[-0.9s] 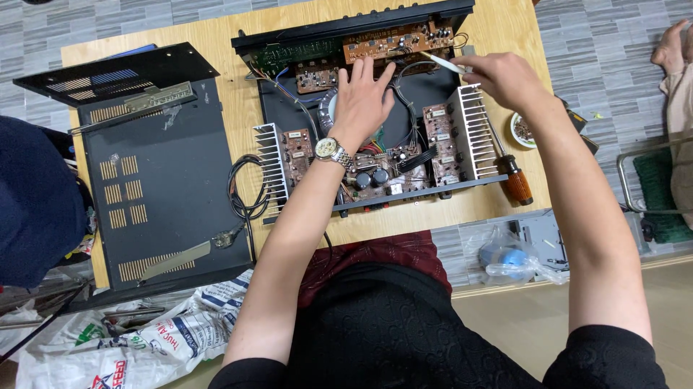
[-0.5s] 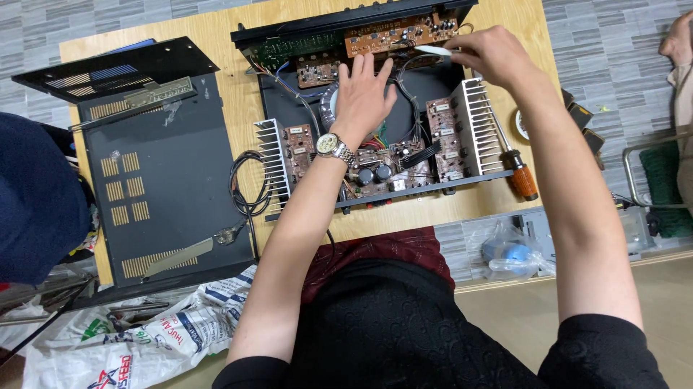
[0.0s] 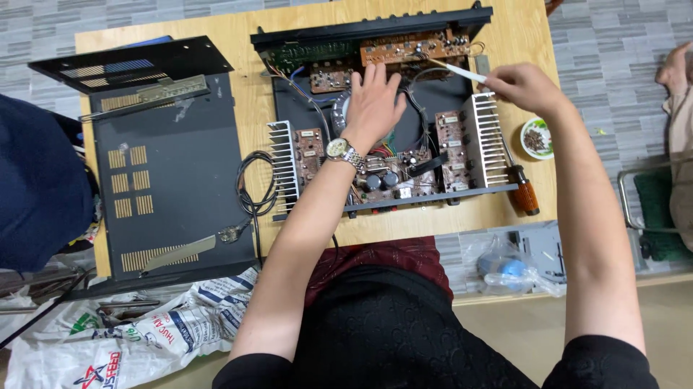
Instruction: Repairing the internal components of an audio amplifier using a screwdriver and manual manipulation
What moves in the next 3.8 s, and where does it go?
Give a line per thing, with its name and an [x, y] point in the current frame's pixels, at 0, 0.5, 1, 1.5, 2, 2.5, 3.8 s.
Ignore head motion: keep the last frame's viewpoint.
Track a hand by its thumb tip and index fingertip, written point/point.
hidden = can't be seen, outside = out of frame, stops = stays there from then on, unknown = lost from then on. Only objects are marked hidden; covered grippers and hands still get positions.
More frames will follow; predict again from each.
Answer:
white toothbrush: [460, 71] [462, 81] [456, 68] [487, 78] [448, 66] [474, 84] [473, 71]
left hand: [404, 94]/[396, 79] [401, 94]/[395, 80] [403, 92]/[397, 83] [404, 95]/[397, 89] [400, 96]/[391, 95] stops
right hand: [483, 81]/[487, 97] [491, 94]/[488, 103] [484, 72]/[483, 78] [511, 91]/[509, 97] [469, 74]/[468, 82] [505, 97]/[501, 100] [492, 81]/[489, 86]

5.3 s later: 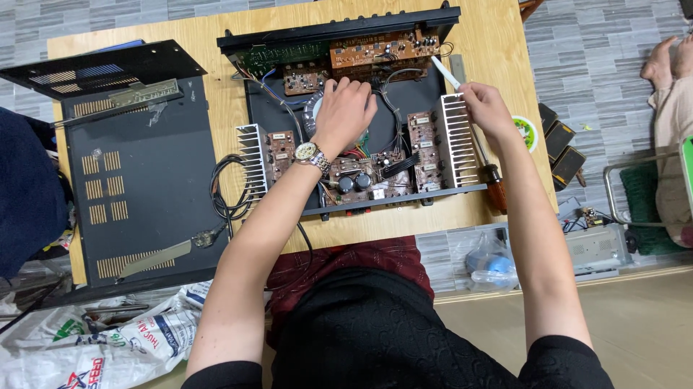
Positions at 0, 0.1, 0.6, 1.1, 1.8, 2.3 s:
white toothbrush: [445, 72] [445, 73] [481, 94] [466, 71] [469, 67] [467, 65]
right hand: [462, 85]/[457, 96] [458, 84]/[456, 99] [501, 111]/[502, 132] [480, 84]/[486, 104] [486, 77]/[497, 98] [481, 69]/[489, 93]

